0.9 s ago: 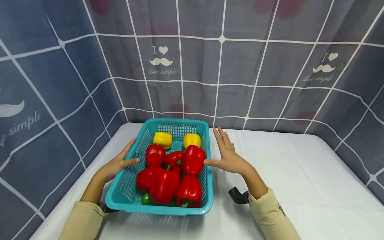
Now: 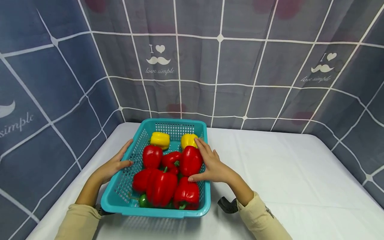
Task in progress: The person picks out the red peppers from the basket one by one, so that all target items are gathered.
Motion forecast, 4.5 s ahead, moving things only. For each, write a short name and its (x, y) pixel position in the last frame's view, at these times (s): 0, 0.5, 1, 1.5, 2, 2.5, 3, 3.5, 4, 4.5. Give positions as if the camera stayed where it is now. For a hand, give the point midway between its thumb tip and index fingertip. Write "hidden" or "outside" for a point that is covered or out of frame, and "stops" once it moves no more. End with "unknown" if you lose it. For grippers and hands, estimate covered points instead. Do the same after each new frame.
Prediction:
red bell pepper: (191, 161) (191, 161) (191, 161) (192, 160) (193, 161) (196, 156) (211, 147) (220, 144) (223, 144) (222, 149)
right hand: (190, 159) (189, 159) (189, 159) (188, 158) (188, 161) (193, 155) (207, 146) (217, 143) (221, 144) (220, 148)

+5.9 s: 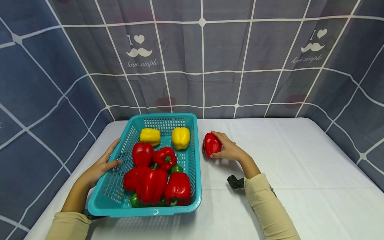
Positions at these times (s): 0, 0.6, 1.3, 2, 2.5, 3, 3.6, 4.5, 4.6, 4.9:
red bell pepper: (152, 186) (152, 186) (152, 186) (152, 186) (152, 186) (152, 186) (152, 186) (152, 183) (153, 181) (158, 173)
right hand: (210, 144) (211, 144) (207, 143) (199, 145) (181, 155) (154, 183) (148, 190) (146, 185) (148, 183) (155, 175)

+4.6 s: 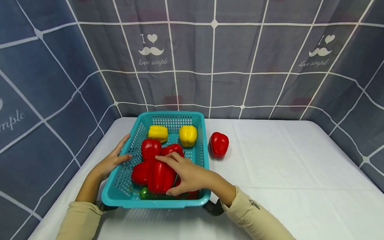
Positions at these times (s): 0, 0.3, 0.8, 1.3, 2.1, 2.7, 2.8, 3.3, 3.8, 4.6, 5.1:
red bell pepper: (162, 176) (167, 168) (180, 160) (201, 145) (228, 136) (239, 133) (239, 134) (240, 137) (240, 141) (239, 144) (240, 145)
right hand: (159, 177) (166, 169) (180, 160) (203, 145) (230, 137) (240, 133) (240, 134) (240, 137) (240, 140) (239, 144) (238, 145)

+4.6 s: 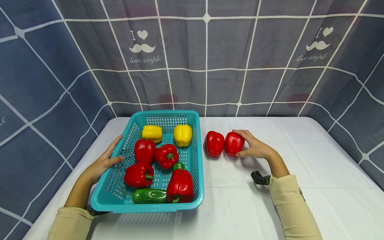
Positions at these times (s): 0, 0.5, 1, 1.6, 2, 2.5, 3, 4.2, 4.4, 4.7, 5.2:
right hand: (234, 143) (233, 145) (234, 144) (233, 143) (227, 141) (208, 149) (187, 164) (173, 182) (172, 182) (170, 180) (168, 176)

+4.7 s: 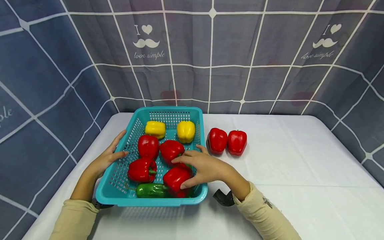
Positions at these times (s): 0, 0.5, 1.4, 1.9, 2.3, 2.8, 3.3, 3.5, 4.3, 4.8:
red bell pepper: (178, 181) (179, 181) (179, 179) (179, 178) (179, 177) (180, 173) (183, 162) (188, 156) (211, 135) (236, 130)
right hand: (174, 176) (171, 172) (172, 178) (179, 177) (178, 176) (177, 173) (181, 162) (186, 155) (213, 133) (238, 128)

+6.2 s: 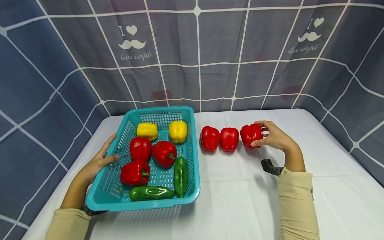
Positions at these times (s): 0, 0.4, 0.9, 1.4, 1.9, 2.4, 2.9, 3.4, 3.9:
right hand: (253, 133) (252, 136) (253, 137) (257, 139) (256, 140) (254, 138) (251, 134) (237, 123) (193, 136)

